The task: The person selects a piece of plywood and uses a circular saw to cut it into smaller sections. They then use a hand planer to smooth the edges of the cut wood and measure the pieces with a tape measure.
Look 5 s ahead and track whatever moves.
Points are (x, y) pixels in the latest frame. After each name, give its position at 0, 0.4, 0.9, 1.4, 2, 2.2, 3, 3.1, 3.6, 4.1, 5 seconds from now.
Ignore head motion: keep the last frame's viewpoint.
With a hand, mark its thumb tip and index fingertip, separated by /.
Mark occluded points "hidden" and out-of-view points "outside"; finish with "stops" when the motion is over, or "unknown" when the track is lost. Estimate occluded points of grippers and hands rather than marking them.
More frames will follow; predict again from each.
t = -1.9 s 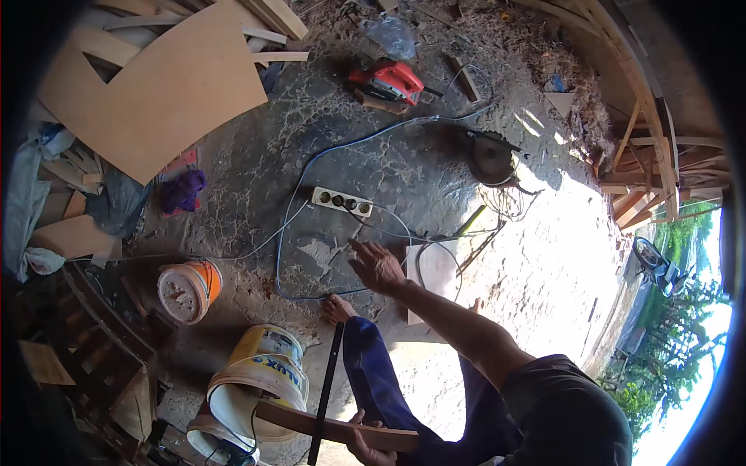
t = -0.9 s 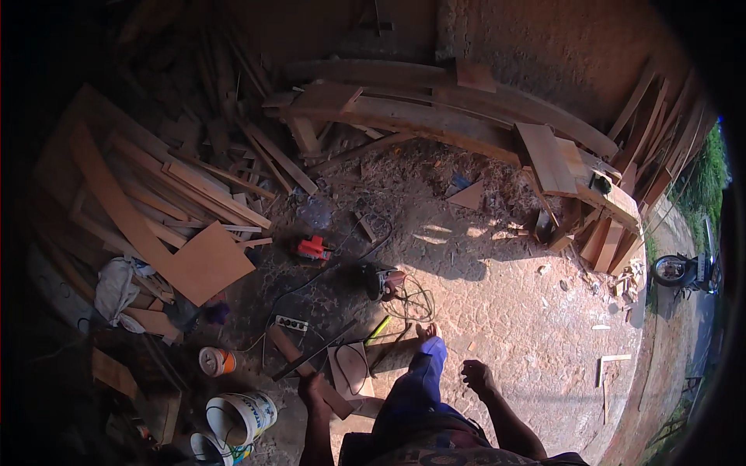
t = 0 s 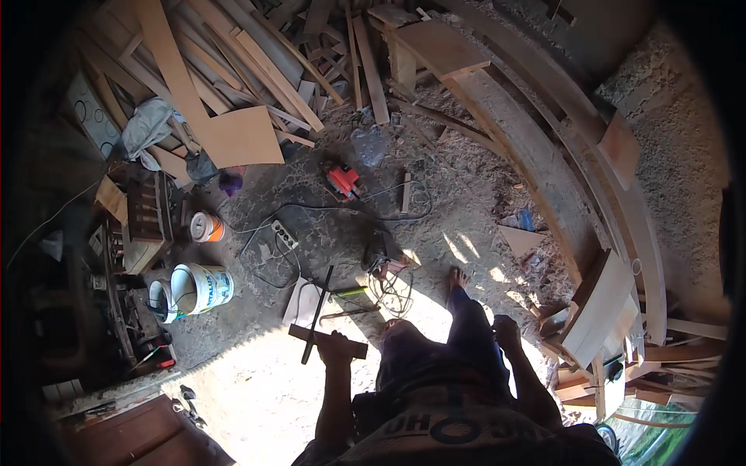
red circular saw: (382, 253) (382, 253) (375, 258) (378, 238) (419, 181) (477, 116) (557, 21) (559, 22) (568, 13) (576, 20) (535, 17)
wooden saw guide with black metal bar: (312, 337) (358, 386) (361, 399) (360, 394) (267, 356) (262, 320) (272, 79) (288, 61) (338, 19) outside outside
left hand: (320, 336)/(330, 334) (359, 386)/(372, 382) (365, 395)/(378, 393) (364, 386)/(377, 382) (275, 366)/(278, 347) (262, 335)/(274, 297) (322, 64)/(266, 71) (344, 52)/(299, 54) (363, 22)/(352, 18) outside outside
right hand: (491, 322)/(491, 318) (409, 322)/(411, 319) (376, 285)/(374, 281) (374, 267)/(370, 261) (461, 230)/(442, 187) (537, 186)/(524, 135) (610, 90)/(602, 71) (609, 89)/(601, 72) (617, 65)/(604, 42) (619, 71)/(611, 61) (572, 69)/(568, 29)

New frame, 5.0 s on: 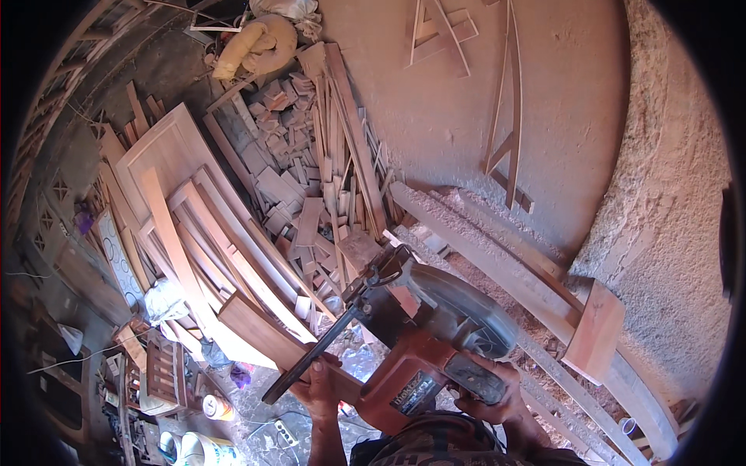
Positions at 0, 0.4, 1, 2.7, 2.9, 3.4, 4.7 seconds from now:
red circular saw: (429, 344) (404, 338) (419, 345) (433, 346) (425, 350) (445, 347) (411, 341)
wooden saw guide with black metal bar: (297, 361) (316, 345) (380, 338) (395, 336) (385, 342) (408, 334) (384, 339)
rectangular plywood board: (402, 297) (402, 297) (402, 297) (398, 293) (389, 293) (395, 293) (389, 288)
left hand: (319, 362)/(305, 347) (337, 340)/(336, 335) (373, 371)/(361, 365) (379, 305)/(387, 315) (379, 305)/(384, 313) (389, 308)/(391, 316) (397, 346)/(385, 352)
right hand: (460, 405)/(464, 353) (436, 395)/(429, 349) (421, 373)/(430, 344) (440, 370)/(450, 350) (435, 372)/(442, 348) (450, 372)/(460, 352) (413, 358)/(422, 339)

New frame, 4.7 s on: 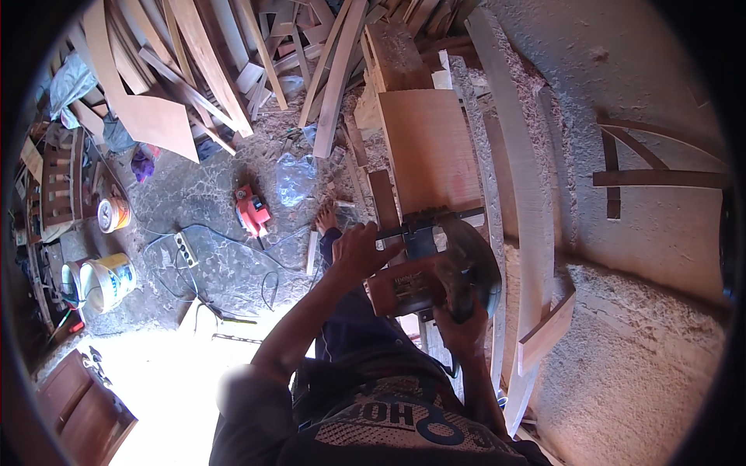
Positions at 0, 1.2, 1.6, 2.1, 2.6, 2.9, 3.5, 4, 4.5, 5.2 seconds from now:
red circular saw: (438, 274) (432, 272) (430, 273) (430, 273) (430, 273) (428, 273) (430, 276) (429, 273) (429, 271) (424, 266)
wooden saw guide with black metal bar: (389, 232) (393, 218) (395, 215) (393, 214) (393, 215) (394, 215) (393, 212) (393, 211) (394, 208) (390, 222)
left hand: (402, 248)/(373, 237) (400, 237)/(388, 218) (402, 238)/(395, 222) (400, 236)/(394, 222) (394, 236)/(394, 225) (394, 235)/(394, 224) (400, 234)/(407, 220) (408, 235)/(394, 222) (398, 237)/(401, 229) (371, 187)/(416, 147)
right hand: (435, 310)/(452, 280) (432, 315)/(443, 301) (434, 318)/(442, 297) (433, 317)/(443, 287) (432, 317)/(442, 292) (433, 316)/(439, 310) (433, 315)/(443, 288) (422, 316)/(433, 305) (419, 316)/(441, 276) (417, 307)/(433, 289)

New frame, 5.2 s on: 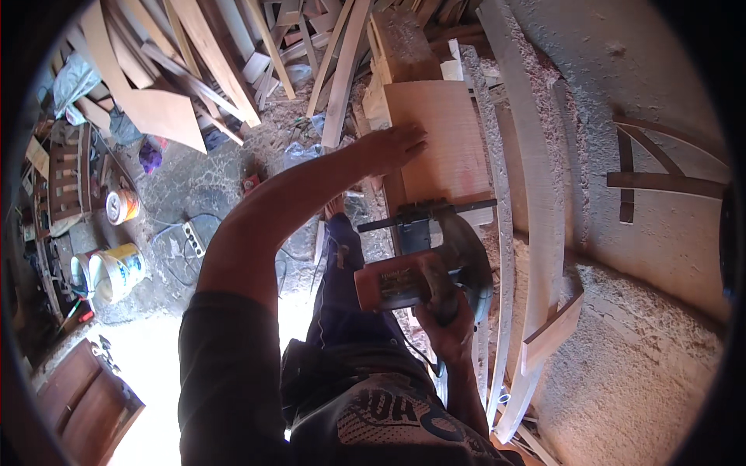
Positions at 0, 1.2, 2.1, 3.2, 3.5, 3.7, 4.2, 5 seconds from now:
red circular saw: (429, 268) (433, 276) (433, 276) (431, 261) (429, 255) (423, 251) (424, 237) (421, 214)
wooden saw guide with black metal bar: (396, 221) (399, 228) (398, 227) (398, 212) (400, 203) (393, 201) (397, 186) (394, 164)
right hand: (419, 309)/(437, 292) (429, 318)/(442, 296) (430, 319)/(440, 304) (421, 304)/(432, 290) (417, 295)/(430, 279) (414, 291)/(427, 275) (412, 277)/(425, 259) (408, 251)/(422, 228)

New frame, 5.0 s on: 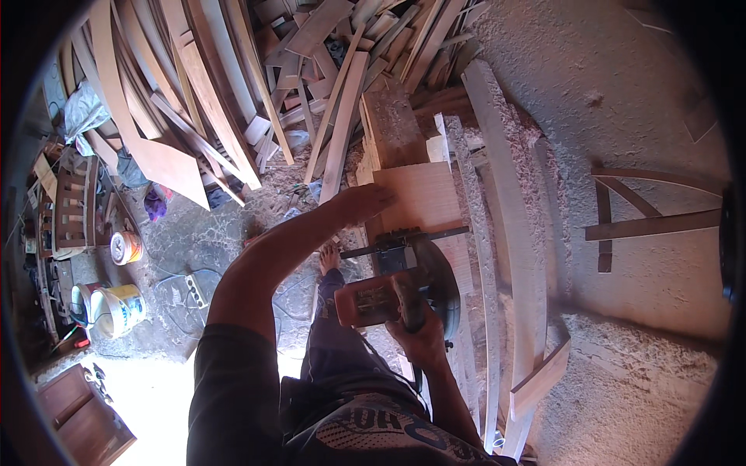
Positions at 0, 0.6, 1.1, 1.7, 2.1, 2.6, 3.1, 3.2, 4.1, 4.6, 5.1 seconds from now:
red circular saw: (401, 291) (397, 276) (392, 262) (390, 238) (386, 225) (384, 210) (380, 193) (380, 190) (375, 166) (389, 182) (481, 297)
wooden saw guide with black metal bar: (377, 248) (375, 233) (372, 222) (367, 203) (363, 191) (360, 173) (355, 158) (356, 155) (352, 134) (358, 133) (461, 232)
left hand: (373, 210)/(395, 197) (331, 236)/(331, 233) (337, 261)/(335, 263) (332, 241)/(330, 245) (329, 228)/(329, 232) (327, 212)/(329, 217) (324, 199)/(324, 203) (324, 196)/(324, 201) (318, 171)/(320, 179) (323, 204)/(317, 192) (345, 206)/(349, 206)
right hand: (390, 325)/(403, 303) (385, 307)/(398, 287) (380, 292)/(394, 271) (378, 268)/(390, 253) (374, 254)/(387, 238) (373, 236)/(388, 220) (370, 219)/(385, 206) (369, 215)/(385, 202) (364, 191)/(378, 179) (387, 238)/(400, 219) (468, 348)/(480, 337)

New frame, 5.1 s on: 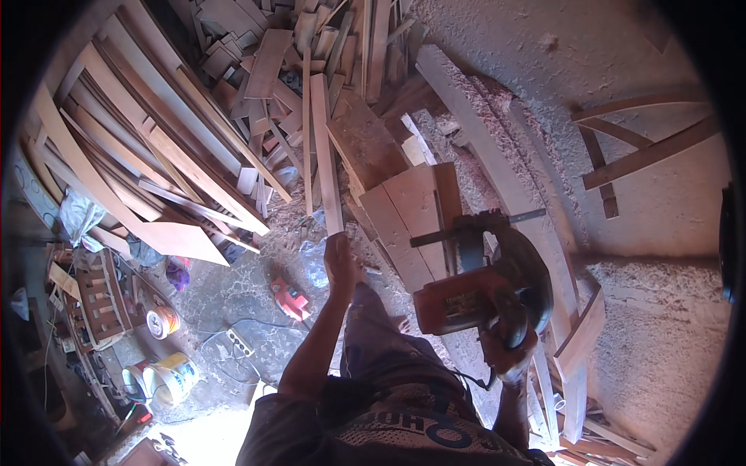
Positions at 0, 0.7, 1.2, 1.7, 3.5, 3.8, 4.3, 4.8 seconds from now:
red circular saw: (487, 288) (509, 368) (502, 386) (502, 368) (528, 415) stops
wooden saw guide with black metal bar: (452, 232) (491, 326) (487, 350) (482, 334) (519, 393) (523, 399) (522, 400) (518, 396)
narrow plywood strip: (392, 235) (399, 250) (395, 248) (360, 237) (220, 153) (214, 167) (205, 175) (206, 183)
left hand: (343, 237)/(348, 235) (389, 245)/(387, 254) (385, 243)/(390, 245) (362, 246)/(350, 237) (251, 171)/(231, 148) (248, 164)/(222, 149) (239, 178)/(212, 163) (243, 189)/(215, 172)
right hand: (486, 338)/(495, 325) (500, 396)/(510, 379) (495, 408)/(506, 392) (498, 395)/(507, 378) (529, 435)/(540, 400) (534, 441)/(545, 401) (541, 437)/(546, 402) (533, 436)/(538, 403)

